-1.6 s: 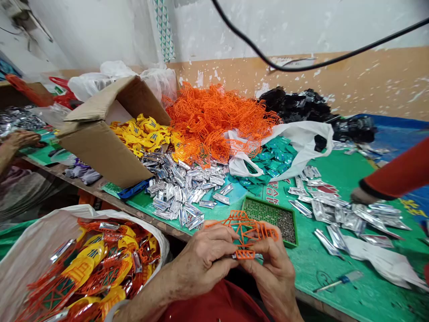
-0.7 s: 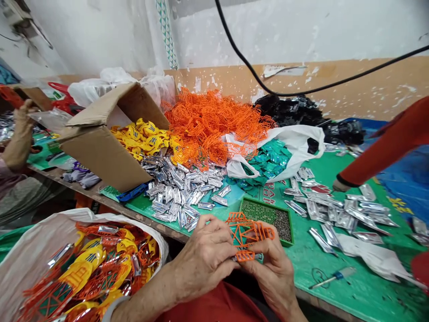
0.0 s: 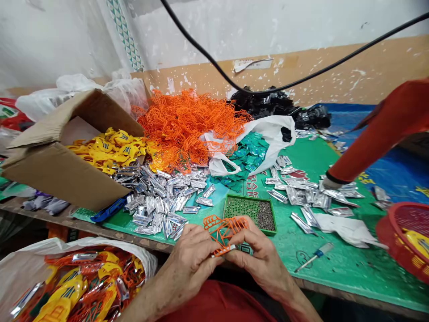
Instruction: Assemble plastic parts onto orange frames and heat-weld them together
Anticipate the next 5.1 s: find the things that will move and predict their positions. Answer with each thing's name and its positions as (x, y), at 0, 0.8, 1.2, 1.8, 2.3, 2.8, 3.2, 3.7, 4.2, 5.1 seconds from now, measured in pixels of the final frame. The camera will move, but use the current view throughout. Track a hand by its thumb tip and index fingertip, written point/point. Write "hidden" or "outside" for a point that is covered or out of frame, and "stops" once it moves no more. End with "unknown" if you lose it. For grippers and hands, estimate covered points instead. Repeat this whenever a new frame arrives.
orange plastic lattice frame with green insert: (224, 233) (213, 249) (215, 248) (214, 243) stops
orange corded electric screwdriver: (379, 134) (379, 134) (378, 98) (296, 134) (291, 159) (288, 161) (289, 163) (288, 164) (297, 156) (265, 159)
silver plastic strip: (223, 251) (213, 239) (213, 233) stops
left hand: (221, 253)/(225, 260) (220, 242)/(227, 240) (219, 236)/(227, 235) (220, 231)/(229, 231) (220, 229)/(228, 227) (221, 232)/(229, 230) (225, 231)/(232, 231) stops
right hand: (227, 251)/(228, 253) (249, 222)/(255, 201) (350, 130)/(393, 97) (265, 162)/(272, 151) (258, 179)/(263, 172) (255, 181)/(261, 179) (255, 181)/(261, 177) (255, 183)/(260, 181) (261, 182)/(270, 154) (227, 193)/(236, 162)

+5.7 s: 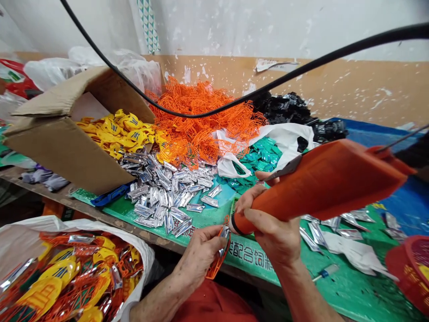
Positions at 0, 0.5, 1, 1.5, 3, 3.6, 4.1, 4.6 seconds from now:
orange plastic lattice frame with green insert: (221, 251) (217, 240) (224, 242) (225, 244) (231, 252) stops
orange corded electric screwdriver: (318, 185) (371, 176) (332, 185) (326, 186) (331, 186) (324, 184) (321, 192) (323, 204)
silver plastic strip: (223, 235) (207, 234) (214, 233) (217, 236) (228, 236) stops
left hand: (235, 242)/(241, 233) (215, 232)/(216, 232) (224, 232)/(217, 233) (225, 232)/(219, 235) (235, 228)/(231, 232) (233, 231)/(230, 233) stops
right hand: (244, 208)/(258, 172) (291, 193)/(303, 180) (280, 197)/(287, 195) (277, 198)/(284, 192) (259, 217)/(272, 170) (245, 217)/(259, 172) (241, 221)/(256, 182) (240, 225)/(253, 188)

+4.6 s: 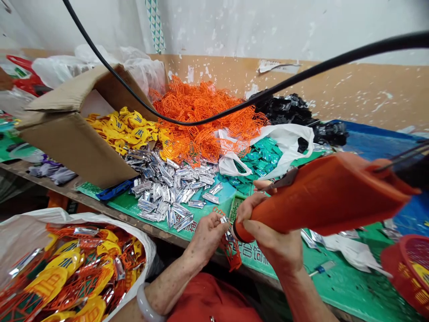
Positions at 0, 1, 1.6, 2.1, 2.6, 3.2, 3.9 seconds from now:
orange plastic lattice frame with green insert: (231, 247) (217, 244) (219, 258) (224, 297) (225, 302) (223, 304) (223, 307)
orange corded electric screwdriver: (318, 197) (412, 151) stops
silver plastic strip: (227, 230) (202, 233) (210, 235) (220, 264) (223, 266) (221, 267) (219, 270)
left hand: (231, 226)/(228, 227) (201, 224)/(202, 213) (200, 226)/(206, 238) (214, 244)/(219, 262) (219, 271)/(220, 270) (219, 272)/(219, 273) (218, 274)/(221, 282)

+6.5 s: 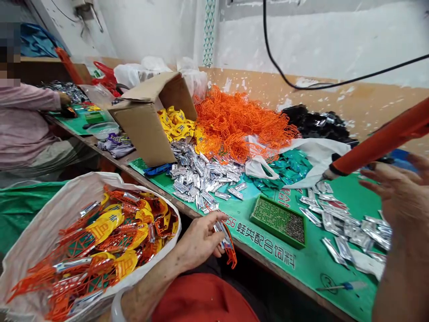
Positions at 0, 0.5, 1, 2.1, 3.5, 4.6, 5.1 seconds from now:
orange plastic lattice frame with green insert: (227, 244) (230, 239) (232, 237) (237, 238) (236, 238) (239, 233) (244, 232)
orange corded electric screwdriver: (382, 141) (371, 155) (361, 169) (315, 178) (316, 186) (365, 162) (373, 162)
silver plastic strip: (223, 235) (222, 229) (222, 227) (228, 227) (226, 228) (232, 213) (238, 213)
left hand: (225, 235)/(230, 220) (224, 229)/(224, 222) (229, 224)/(222, 220) (231, 224)/(232, 221) (228, 226)/(228, 219) (221, 209)/(231, 219) (226, 209)/(235, 219)

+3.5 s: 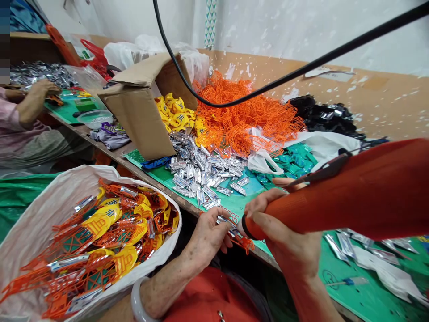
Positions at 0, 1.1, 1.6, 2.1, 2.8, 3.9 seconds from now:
orange plastic lattice frame with green insert: (240, 238) (243, 232) (248, 231) (252, 232) (233, 226) (226, 243)
orange corded electric screwdriver: (349, 192) (415, 161) (413, 159) outside stops
silver plastic strip: (229, 227) (236, 212) (242, 212) (247, 214) hidden hidden
left hand: (232, 225)/(232, 218) (224, 206)/(234, 218) (229, 206)/(239, 218) (239, 205)/(241, 217) (213, 210)/(212, 197) (216, 251)/(229, 233)
right hand: (252, 209)/(276, 185) (320, 172)/(342, 169) (337, 166)/(365, 167) (316, 183)/(398, 161) (242, 220)/(240, 223) (221, 234)/(223, 233)

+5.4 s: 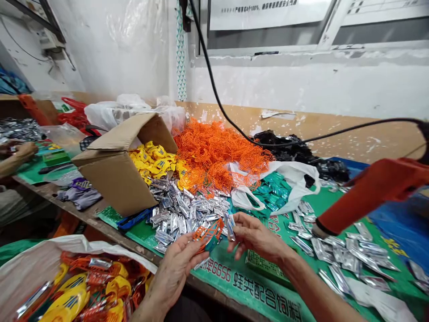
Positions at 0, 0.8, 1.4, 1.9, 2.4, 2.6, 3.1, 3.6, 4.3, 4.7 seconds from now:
orange plastic lattice frame with green insert: (210, 234) (214, 241) (214, 242) (212, 240) (198, 231) (198, 229) (195, 230) (197, 230) (206, 245) (212, 247)
silver plastic strip: (230, 227) (227, 236) (224, 240) (226, 241) (216, 255) (216, 255) (216, 255) (216, 255) hidden hidden
silver plastic strip: hidden hidden hidden hidden hidden hidden hidden hidden (219, 232) (216, 251)
left hand: (203, 239)/(205, 234) (221, 248)/(217, 238) (223, 254)/(221, 239) (218, 252)/(213, 236) (198, 237)/(195, 230) (197, 236)/(195, 230) (191, 236)/(192, 233) (192, 235)/(193, 232) (198, 235)/(207, 239) (217, 252)/(223, 244)
right hand: (230, 227)/(229, 228) (227, 241)/(228, 230) (225, 242)/(225, 224) (227, 241)/(227, 228) (223, 247)/(218, 238) (227, 215)/(225, 212) (214, 193)/(217, 189) unknown

